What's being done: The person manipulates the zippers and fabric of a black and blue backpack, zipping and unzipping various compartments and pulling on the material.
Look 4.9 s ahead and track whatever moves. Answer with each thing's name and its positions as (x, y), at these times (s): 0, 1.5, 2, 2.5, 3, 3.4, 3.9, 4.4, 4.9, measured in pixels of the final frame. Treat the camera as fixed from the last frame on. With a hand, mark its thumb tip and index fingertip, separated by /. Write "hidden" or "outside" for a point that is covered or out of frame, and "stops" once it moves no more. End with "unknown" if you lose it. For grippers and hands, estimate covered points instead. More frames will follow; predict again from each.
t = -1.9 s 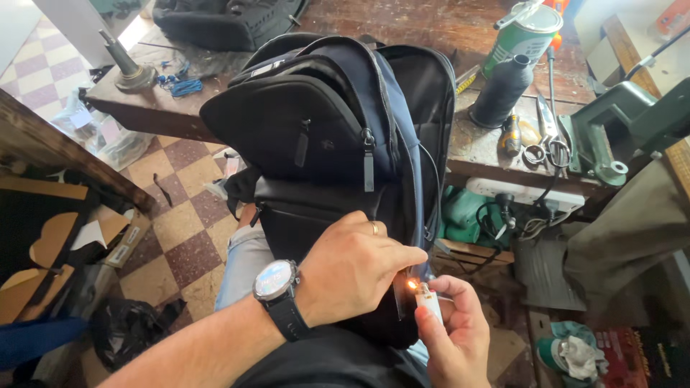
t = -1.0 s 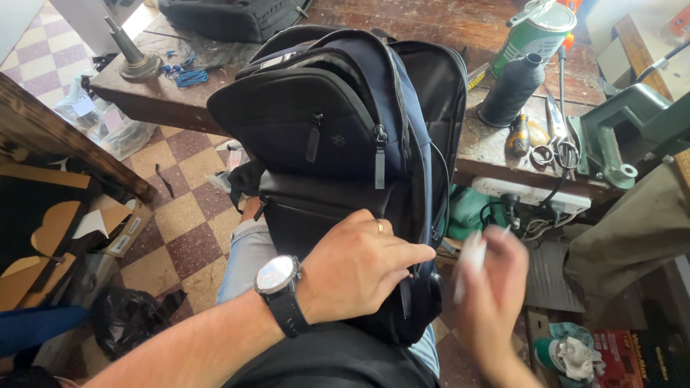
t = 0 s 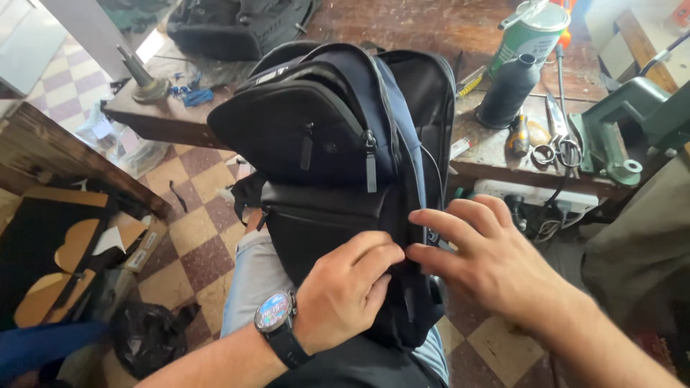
black and blue backpack: (343, 189) (359, 187) stops
left hand: (381, 273)/(402, 255) (415, 262)/(423, 251) (420, 253)/(419, 253) (421, 251)/(417, 258) (423, 254)/(413, 267) (407, 254)/(414, 267) (421, 257)/(417, 260) (416, 255)/(416, 255) (411, 255)/(419, 256)
right hand: (437, 254)/(415, 252) (439, 249)/(441, 249) (439, 246)/(443, 247) (436, 247)/(440, 249) (436, 246)/(443, 246) (436, 247)/(443, 244) (437, 253)/(433, 246) stops

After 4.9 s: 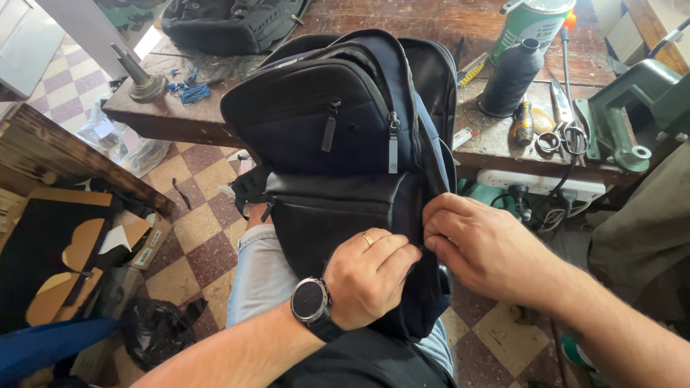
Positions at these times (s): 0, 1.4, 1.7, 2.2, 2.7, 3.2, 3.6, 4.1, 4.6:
black and blue backpack: (351, 178) (352, 178) (352, 179) (353, 180) (350, 180) (349, 184) (340, 195) (336, 194) (324, 189)
left hand: (408, 252)/(417, 252) (404, 249)/(417, 248) (406, 255)/(417, 251) (410, 258)/(419, 252) (401, 260)/(418, 259) (408, 256)/(421, 265) (413, 292)/(408, 295) (407, 294)/(399, 302) (408, 283)/(407, 292)
right hand: (427, 239)/(434, 245) (433, 245)/(433, 248) (426, 241)/(434, 246) (432, 244)/(433, 249) (446, 270)/(460, 259) (448, 233)/(434, 227) (416, 250)/(411, 257) (419, 256)/(412, 234) (365, 84)/(402, 119)

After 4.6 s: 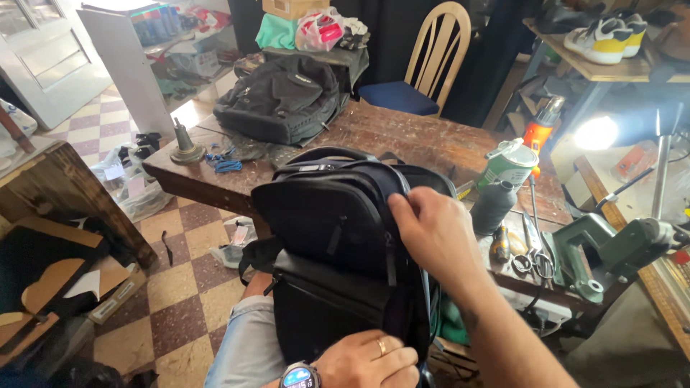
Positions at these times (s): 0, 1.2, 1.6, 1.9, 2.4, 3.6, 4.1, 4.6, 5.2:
black and blue backpack: (350, 269) (350, 271) (352, 270) (355, 271) (356, 270) (400, 252) (395, 250) (398, 251) (363, 256)
left hand: (413, 364)/(409, 373) (396, 357)/(402, 358) (395, 358)/(400, 358) (385, 353)/(401, 359) (394, 350)/(400, 356) (383, 340)/(392, 336) (378, 338)/(381, 340) (394, 334)/(388, 338) (410, 326)/(398, 332)
right hand: (394, 197)/(417, 226) (433, 341)/(418, 325) (410, 331)/(403, 329) (407, 376)/(424, 362) (403, 359)/(402, 350) (411, 368)/(407, 347) (379, 366)/(397, 360) (417, 351)/(416, 349) (401, 357)/(409, 361)

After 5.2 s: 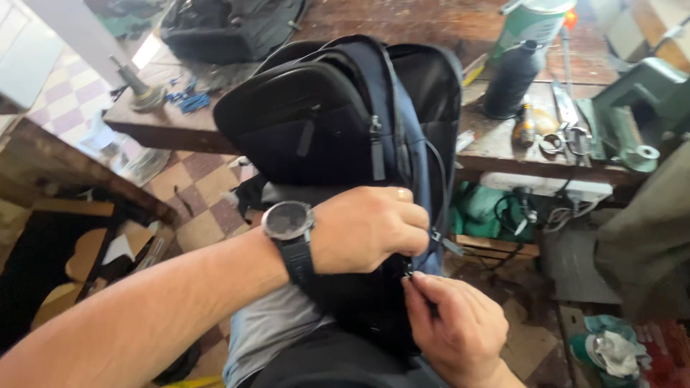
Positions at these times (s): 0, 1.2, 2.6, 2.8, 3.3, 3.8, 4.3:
black and blue backpack: (347, 178) (340, 182) (335, 186) (334, 186) (336, 186) (336, 182) (335, 180)
left hand: (413, 247)/(400, 255) (404, 248)/(391, 261) (411, 284)/(397, 260) (404, 263)/(390, 258) (400, 264)/(383, 261) (416, 256)/(391, 263) (407, 234)/(390, 242)
right hand: (408, 280)/(417, 283) (414, 261)/(413, 272) (416, 257)/(412, 249) (427, 246)/(437, 239) (400, 271)/(404, 271) (406, 270)/(406, 274) (407, 278)/(412, 279)

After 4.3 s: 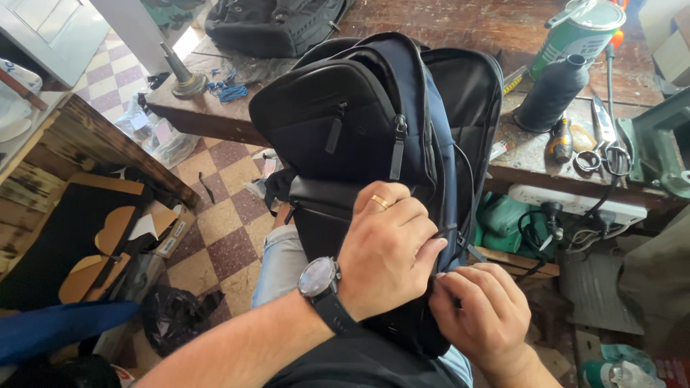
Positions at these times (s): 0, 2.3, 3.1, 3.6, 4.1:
black and blue backpack: (375, 178) (346, 152) (311, 211) (326, 193) (341, 189)
left hand: (444, 237)/(426, 243) (354, 72)/(346, 86) (332, 146)/(325, 148) (277, 133)/(264, 151) (296, 156)/(310, 102)
right hand: (439, 280)/(444, 282) (419, 171)/(424, 151) (404, 170)/(406, 163) (437, 141)/(440, 128) (490, 137)/(476, 128)

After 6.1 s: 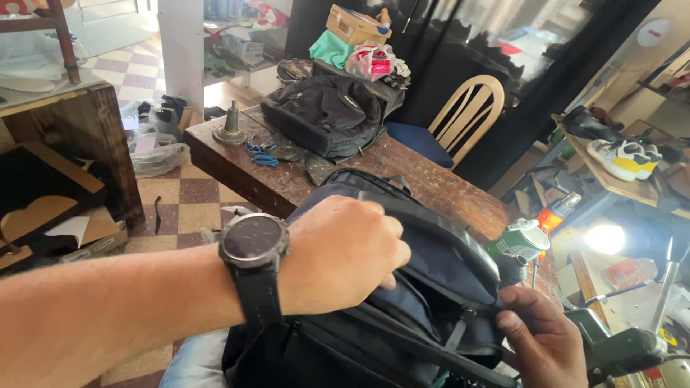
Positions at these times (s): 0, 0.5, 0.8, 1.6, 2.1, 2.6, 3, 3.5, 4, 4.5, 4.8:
black and blue backpack: (388, 307) (390, 300) (384, 296) (381, 295) (380, 303) (355, 307) (353, 300) (347, 296) (351, 294) (338, 264) (342, 279)
left hand: (386, 279)/(370, 275) (354, 251)/(331, 261) (349, 257)/(342, 265) (341, 267)/(321, 288) (361, 286)/(324, 299) (341, 259)/(338, 265) (326, 271)/(329, 251) (326, 253)/(315, 254) (389, 239)/(374, 217) (418, 161)/(402, 143) (413, 167)/(387, 135)
right hand: (501, 314)/(502, 299) (508, 318)/(504, 309) (479, 326)/(481, 289) (502, 329)/(490, 297) (468, 305)/(473, 332) (419, 266)/(412, 290) (430, 246)/(423, 273) (400, 230)/(392, 235) (480, 221)/(471, 233) (390, 268)/(415, 214) (410, 237)/(412, 202)

